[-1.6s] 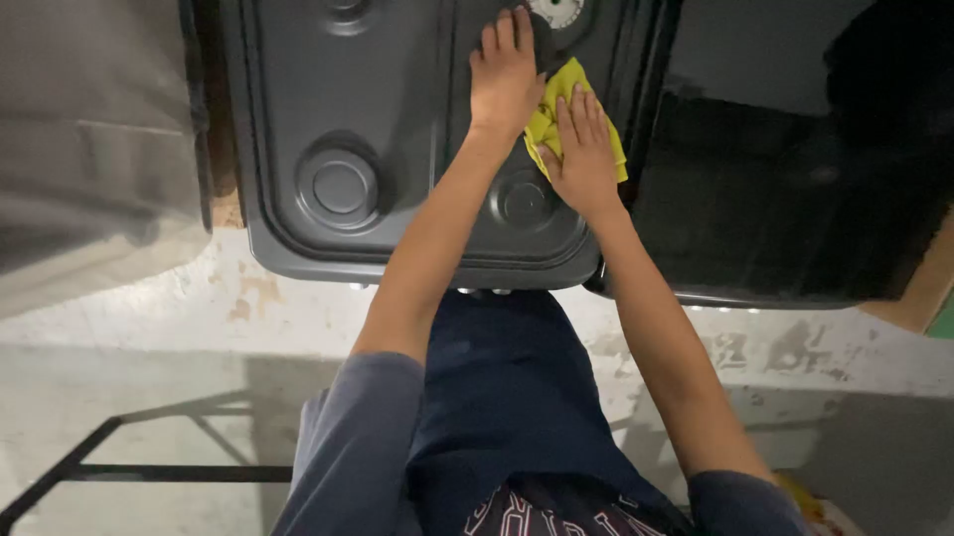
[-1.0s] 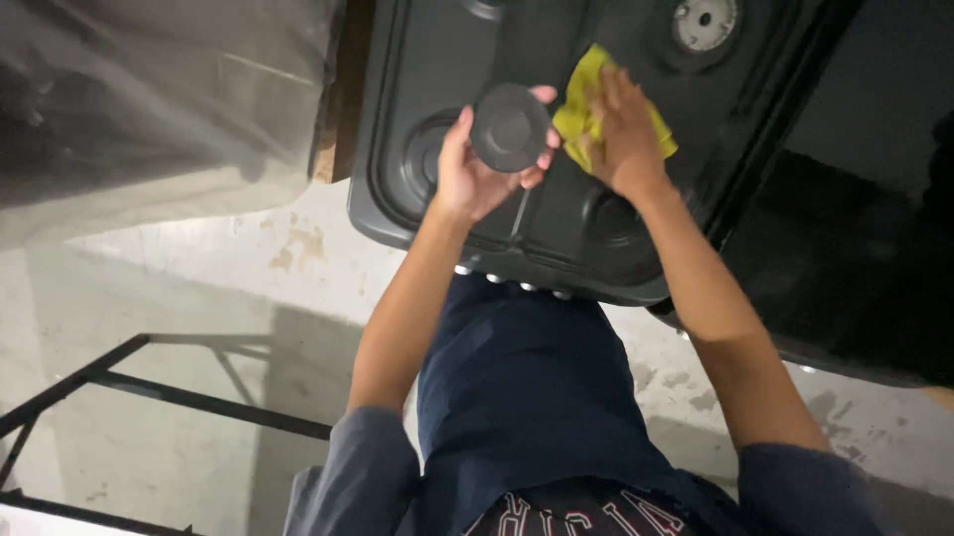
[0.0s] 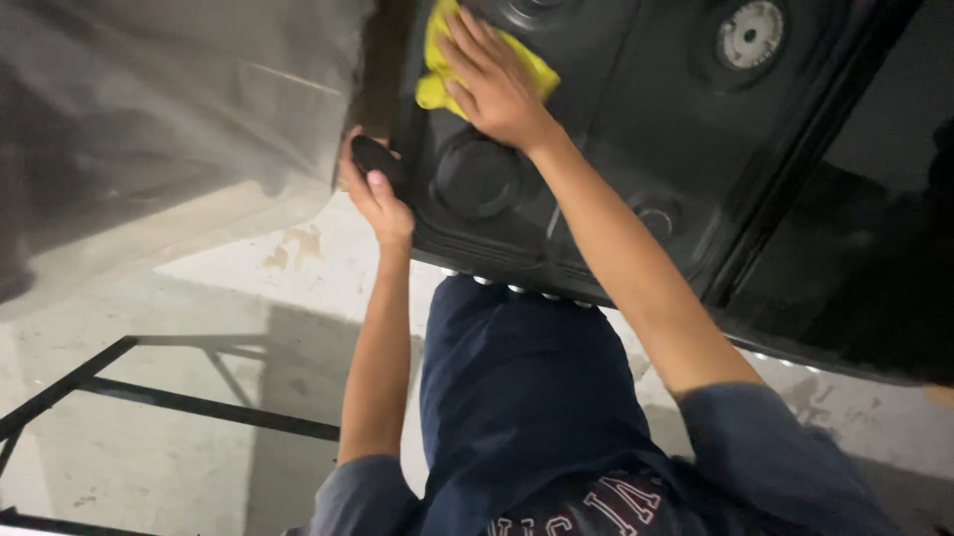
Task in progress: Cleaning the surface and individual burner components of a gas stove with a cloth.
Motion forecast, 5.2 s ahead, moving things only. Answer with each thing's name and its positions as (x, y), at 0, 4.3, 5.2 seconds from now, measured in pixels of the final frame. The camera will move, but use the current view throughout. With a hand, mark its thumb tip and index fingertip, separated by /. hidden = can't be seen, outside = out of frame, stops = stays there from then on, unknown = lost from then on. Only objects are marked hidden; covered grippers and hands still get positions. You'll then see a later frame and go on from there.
yellow cleaning cloth: (477, 67) hidden outside
medium black burner cap: (376, 161) (427, 144) (403, 182)
left hand: (375, 170)/(357, 129) (442, 149)/(406, 116) (396, 203)/(380, 161)

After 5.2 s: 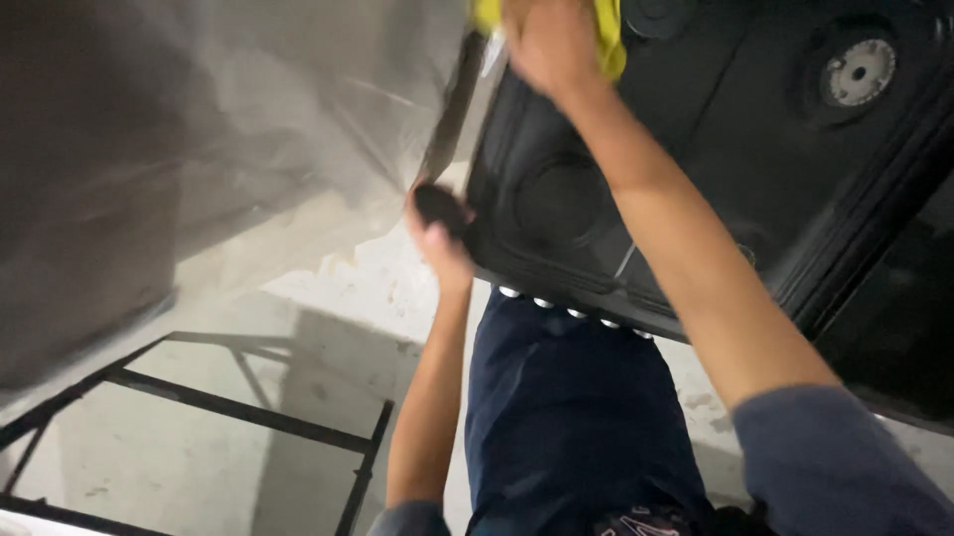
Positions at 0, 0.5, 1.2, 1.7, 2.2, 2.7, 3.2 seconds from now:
yellow cleaning cloth: (559, 30) (481, 130) (451, 195) (512, 203) (655, 288) (550, 269) (680, 350)
medium black burner cap: (440, 210) (346, 421) (335, 434) (318, 417) (325, 396) (336, 380) (349, 388)
left hand: (433, 232)/(417, 185) (325, 438)/(335, 397) (316, 455)/(328, 417) (294, 440)/(313, 400) (296, 412)/(323, 376) (306, 393)/(334, 361) (323, 399)/(352, 365)
right hand: (494, 22)/(528, 34) (428, 167)/(438, 160) (409, 220)/(417, 203) (469, 188)/(482, 148) (618, 276)/(635, 258) (520, 257)/(538, 248) (636, 330)/(651, 319)

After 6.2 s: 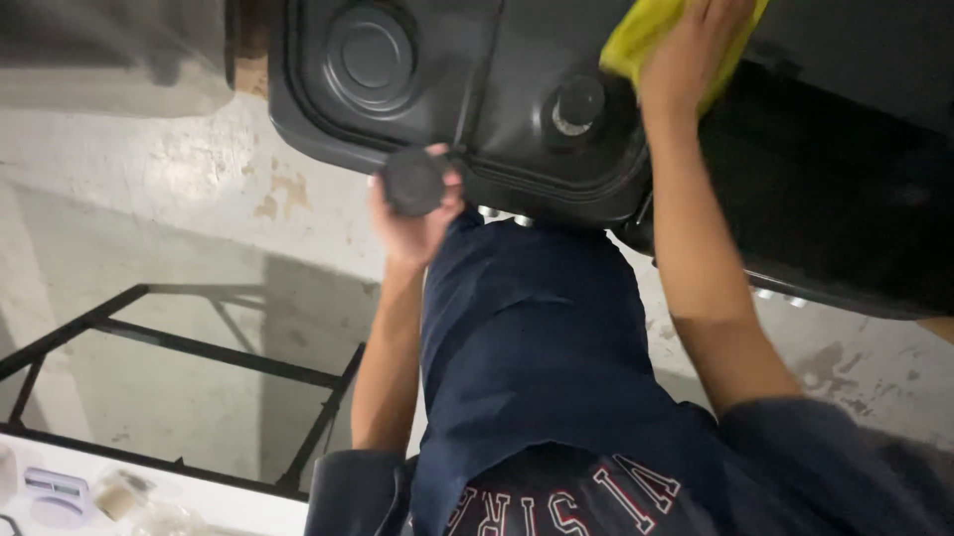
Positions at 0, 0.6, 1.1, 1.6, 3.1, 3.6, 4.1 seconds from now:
yellow cleaning cloth: hidden (689, 200) (676, 210) (701, 130) (613, 43) (710, 96) (612, 221)
medium black burner cap: (413, 182) (460, 201) (532, 180) (599, 160) (412, 255) (394, 286) (399, 293)
small black burner cap: (580, 100) hidden hidden (633, 165) hidden hidden hidden
left hand: (367, 175)/(438, 148) (431, 189)/(481, 174) (641, 185)/(641, 155) (628, 182)/(610, 145) (424, 242)/(427, 225) (400, 270)/(402, 254) (395, 275)/(404, 260)

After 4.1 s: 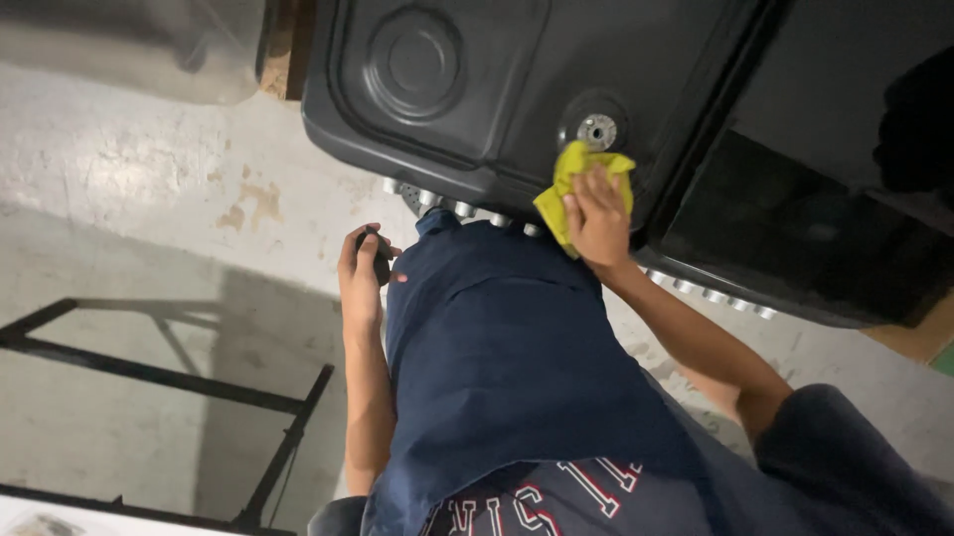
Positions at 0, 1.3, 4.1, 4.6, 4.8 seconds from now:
medium black burner cap: (373, 258) (384, 233) (357, 259) (347, 258) (350, 255)
left hand: (370, 236)/(378, 225) (378, 214)/(392, 204) (327, 249)/(356, 232) stops

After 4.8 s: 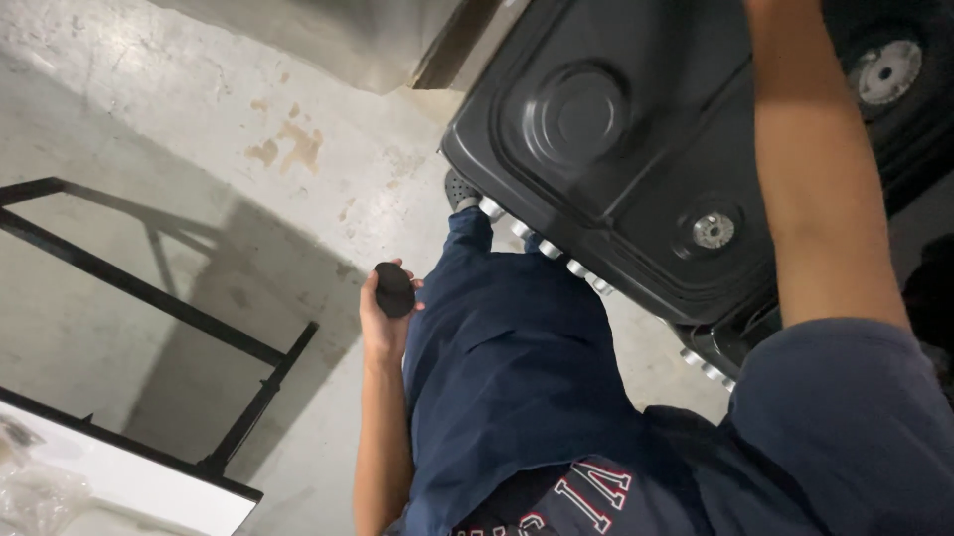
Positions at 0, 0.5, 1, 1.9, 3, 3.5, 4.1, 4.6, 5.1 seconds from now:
yellow cleaning cloth: hidden (573, 46) (500, 72) hidden (640, 229) (631, 225) stops
medium black burner cap: (394, 289) (395, 290) (396, 295) (438, 227) hidden hidden hidden hidden hidden
large black burner cap: (578, 115) (578, 115) (578, 115) (578, 115) (545, 107) (631, 28) outside outside (806, 162)
left hand: (371, 274)/(398, 262) (373, 273)/(403, 263) (373, 276)/(402, 267) (443, 217)/(450, 193) (535, 156)/(579, 82) (605, 77)/outside outside outside (774, 199)/(835, 123)

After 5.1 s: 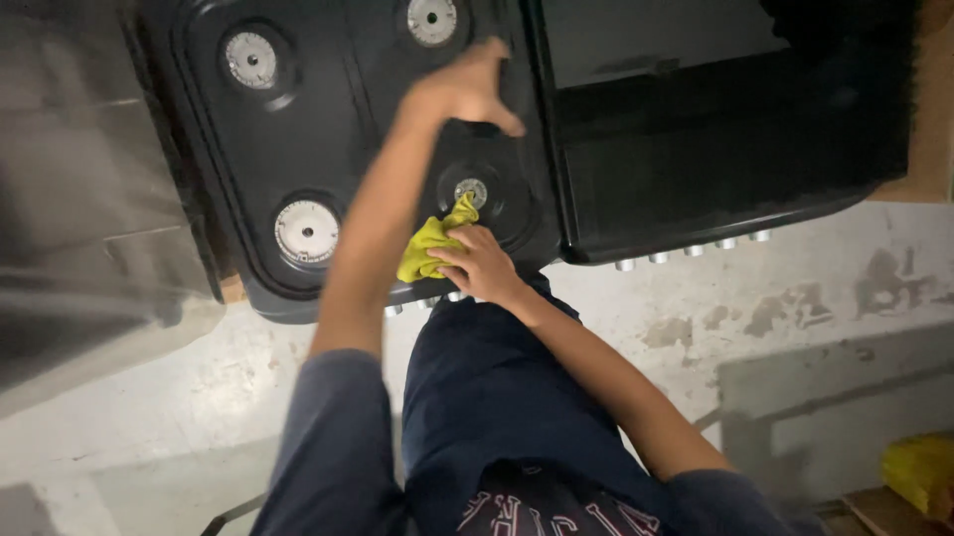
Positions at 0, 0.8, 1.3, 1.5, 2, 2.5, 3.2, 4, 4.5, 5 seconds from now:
yellow cleaning cloth: (435, 246) (407, 238) (385, 258) (406, 241) (383, 111) (382, 211) (353, 112) (353, 200) (359, 146) (309, 224)
large black burner cap: (477, 104) (632, 86) (528, 123) stops
large silver burner head: (307, 231) (307, 231) (307, 231) (307, 231) (307, 231) (307, 231) (197, 253) (245, 338) stops
left hand: (508, 134)/(496, 49) (601, 127)/(646, 43) (560, 124)/(558, 39) (392, 204)/(381, 179) (247, 310)/(214, 311) (279, 268)/(223, 267) (172, 276)/(203, 241) (192, 356)/(232, 304) (190, 355)/(228, 304) (185, 364)/(226, 310)
right hand: (439, 271)/(428, 252) (426, 270)/(419, 238) (411, 276)/(403, 247) (409, 263)/(401, 244) (362, 153)/(380, 91) (382, 248)/(368, 213) (337, 141)/(333, 99) (352, 245)/(342, 215) (346, 178)/(338, 135) (317, 257)/(285, 243)

